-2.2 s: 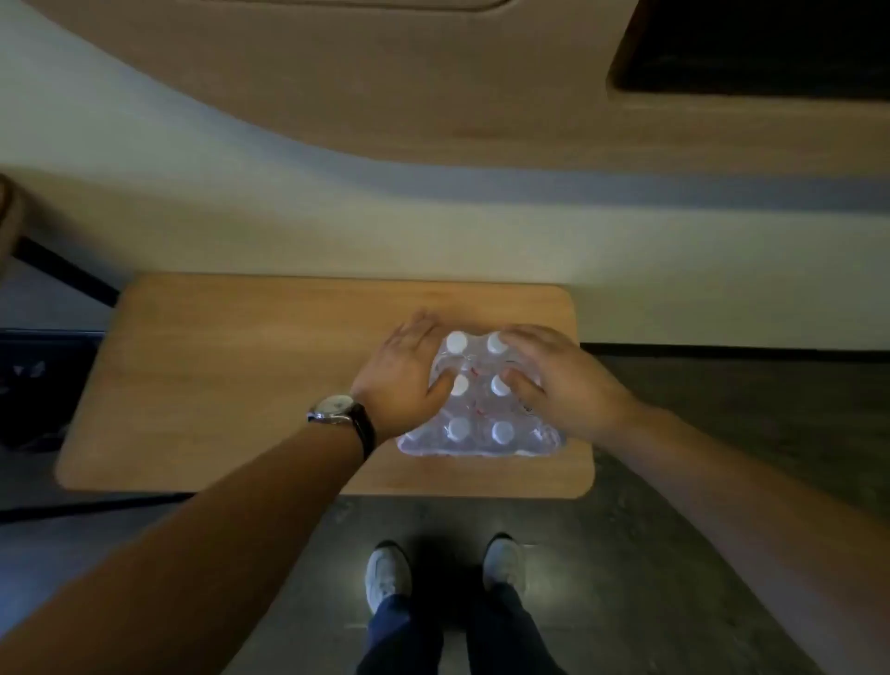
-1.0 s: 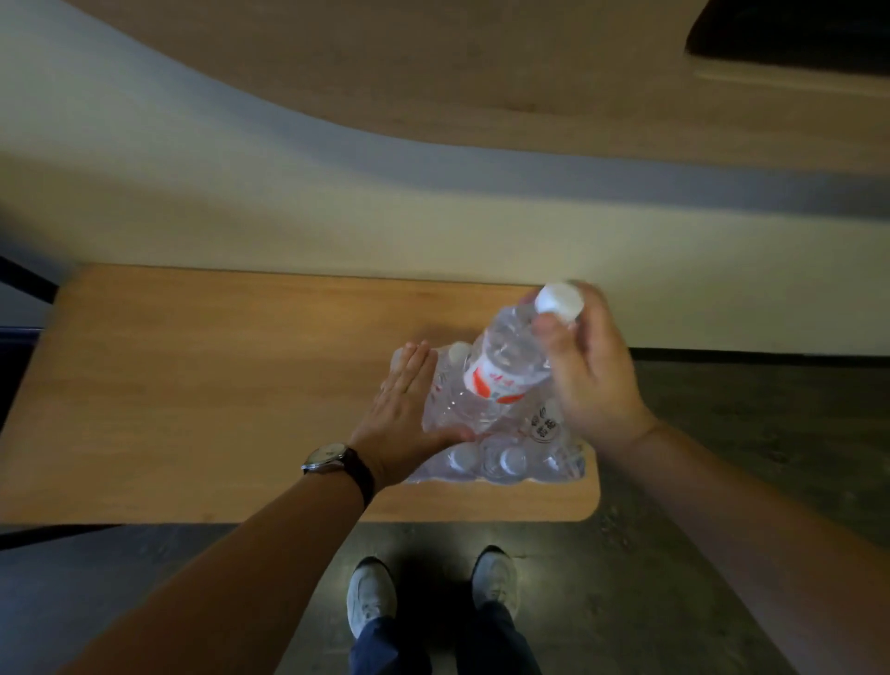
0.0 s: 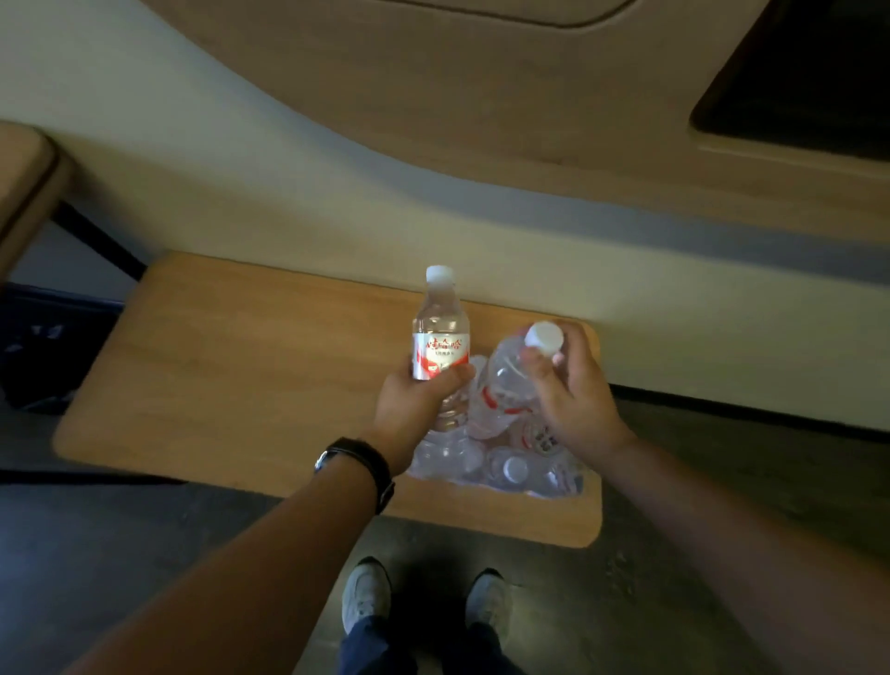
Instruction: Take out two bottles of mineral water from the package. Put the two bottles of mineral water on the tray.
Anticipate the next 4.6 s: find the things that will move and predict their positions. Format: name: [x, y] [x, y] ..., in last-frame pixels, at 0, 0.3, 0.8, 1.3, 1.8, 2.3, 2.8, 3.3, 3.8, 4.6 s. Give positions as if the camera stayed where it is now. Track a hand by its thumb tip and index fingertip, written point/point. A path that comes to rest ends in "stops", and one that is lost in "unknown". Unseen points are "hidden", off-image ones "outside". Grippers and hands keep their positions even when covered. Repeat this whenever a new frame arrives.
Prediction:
clear water bottle with red and white label: [441, 351] [267, 391] hidden hidden hidden hidden hidden outside outside outside
clear water bottle with red and white label: [509, 383] [436, 345] outside hidden hidden outside outside outside outside outside
left hand: [467, 373]/[458, 370] [338, 371]/[331, 364] unknown
right hand: [528, 344]/[528, 331] [406, 198]/[412, 233] unknown

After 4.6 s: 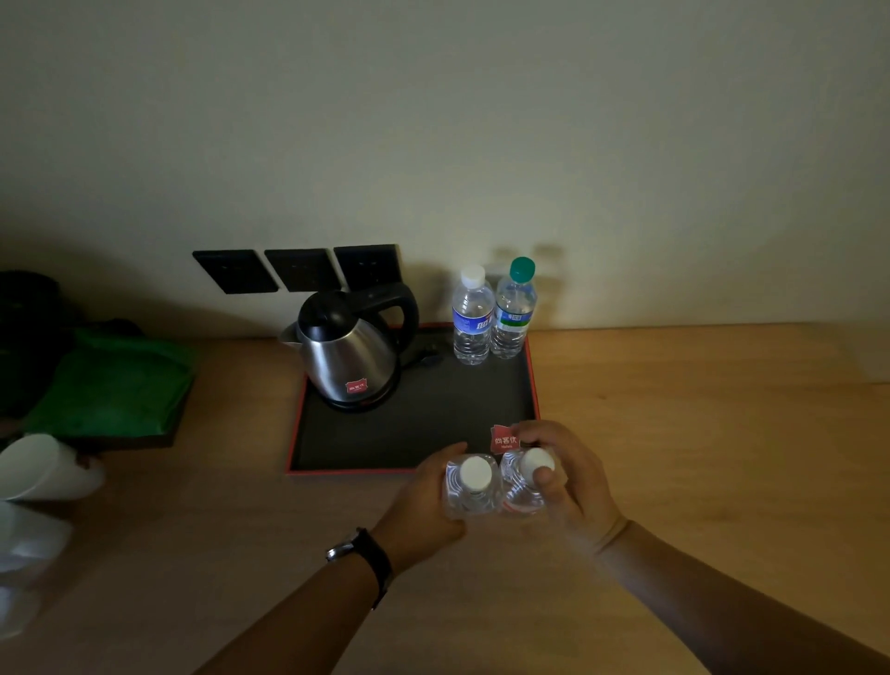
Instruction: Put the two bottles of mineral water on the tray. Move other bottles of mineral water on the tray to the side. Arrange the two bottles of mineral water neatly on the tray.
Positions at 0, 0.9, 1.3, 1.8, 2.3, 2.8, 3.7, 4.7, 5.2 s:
clear water bottle with red and white label: [473, 486] [474, 481] [474, 481] [474, 481] [474, 481] [474, 481] [472, 337] [471, 318] [470, 317]
clear water bottle with red and white label: [527, 480] [521, 491] [521, 491] [521, 491] [521, 491] [527, 473] [518, 343] [514, 319] [513, 317]
water bottle with blue label and white cap: [473, 317] [472, 318] [565, 308] [758, 427] [772, 433] stops
water bottle with green cap: [513, 310] [511, 313] [615, 318] [833, 455] [855, 490] [855, 490] hidden hidden hidden
left hand: [467, 525]/[461, 444] [488, 291]/[480, 283] [602, 274]/[590, 271] [814, 415]/[809, 398] [820, 423]/[811, 373] [448, 407]/[471, 391] [489, 336]/[486, 292] [487, 341]/[460, 311] [485, 344]/[460, 311]
right hand: [539, 448]/[520, 429] [511, 290]/[518, 272] [628, 283]/[642, 266] [842, 426]/[867, 412] [847, 426]/[873, 390] [526, 501]/[519, 428] [508, 344]/[510, 297] [497, 339]/[514, 303] [495, 340]/[511, 304]

